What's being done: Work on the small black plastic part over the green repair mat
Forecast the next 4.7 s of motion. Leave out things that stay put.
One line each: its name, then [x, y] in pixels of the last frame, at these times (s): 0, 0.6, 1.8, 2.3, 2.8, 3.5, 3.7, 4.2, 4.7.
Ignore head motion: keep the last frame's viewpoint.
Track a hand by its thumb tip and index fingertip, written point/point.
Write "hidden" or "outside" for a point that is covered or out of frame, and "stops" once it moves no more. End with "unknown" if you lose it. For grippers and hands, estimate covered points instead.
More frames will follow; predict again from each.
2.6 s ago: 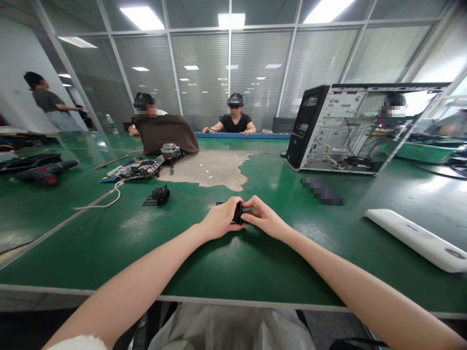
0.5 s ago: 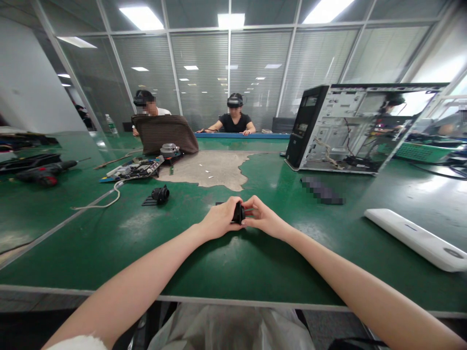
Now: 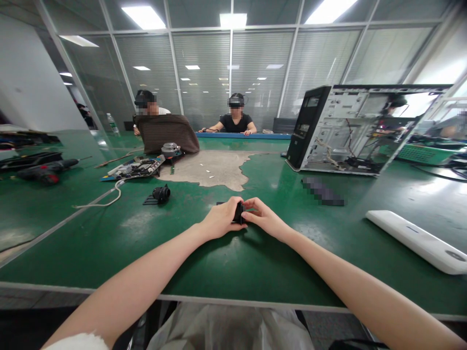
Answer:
right hand: [244, 214]/[244, 206] [245, 216]/[248, 209] [245, 224]/[248, 210] [244, 217]/[245, 208] [244, 215]/[246, 207] [244, 217]/[245, 207] [245, 225]/[248, 209] [244, 218]/[244, 207] [246, 213]/[245, 207]

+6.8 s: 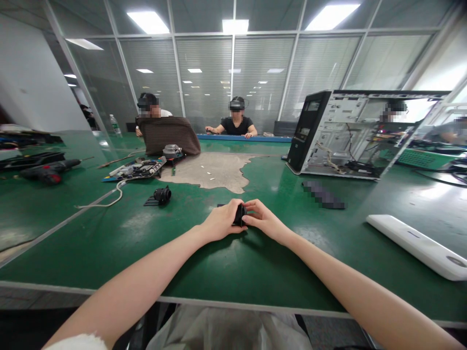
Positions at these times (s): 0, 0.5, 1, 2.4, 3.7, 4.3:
black plastic slotted bracket: [239, 216] [239, 216] [239, 216] [140, 218] stops
black plastic ring: [244, 213] [244, 214] [247, 213] hidden [161, 218] [161, 218]
black plastic bracket with threaded ring: [161, 196] [161, 196] [161, 196] [161, 196] [243, 217] [240, 213]
left hand: [246, 229]/[244, 205] [246, 229]/[244, 205] [246, 229]/[245, 206] [143, 227]/[154, 208] [244, 224]/[247, 210] [249, 229]/[247, 203]

